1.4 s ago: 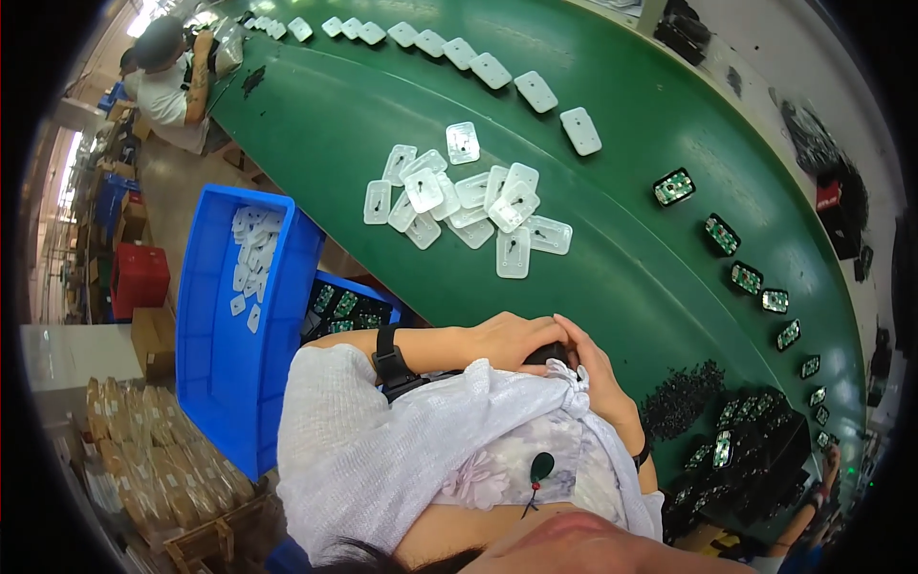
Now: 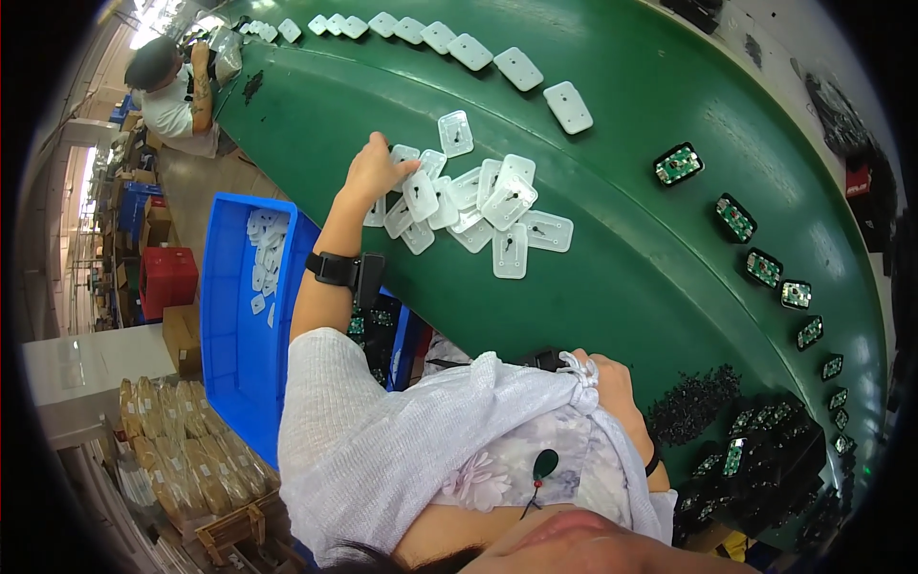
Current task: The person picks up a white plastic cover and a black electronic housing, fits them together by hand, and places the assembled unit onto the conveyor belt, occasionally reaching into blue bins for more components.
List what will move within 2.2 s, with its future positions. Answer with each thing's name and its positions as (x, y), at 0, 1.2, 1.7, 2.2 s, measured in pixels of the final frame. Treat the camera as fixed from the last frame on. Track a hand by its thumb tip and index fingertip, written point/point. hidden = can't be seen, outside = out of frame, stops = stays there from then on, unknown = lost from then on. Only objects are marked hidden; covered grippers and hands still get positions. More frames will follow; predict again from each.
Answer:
white plastic cover: (402, 162) (655, 335) (646, 337) (637, 315)
left hand: (413, 160)/(382, 145) (653, 340)/(657, 331) (643, 340)/(647, 332) (642, 321)/(644, 310)
right hand: (570, 370)/(576, 360) (554, 371)/(555, 356) (547, 373)/(546, 361) (570, 384)/(571, 364)

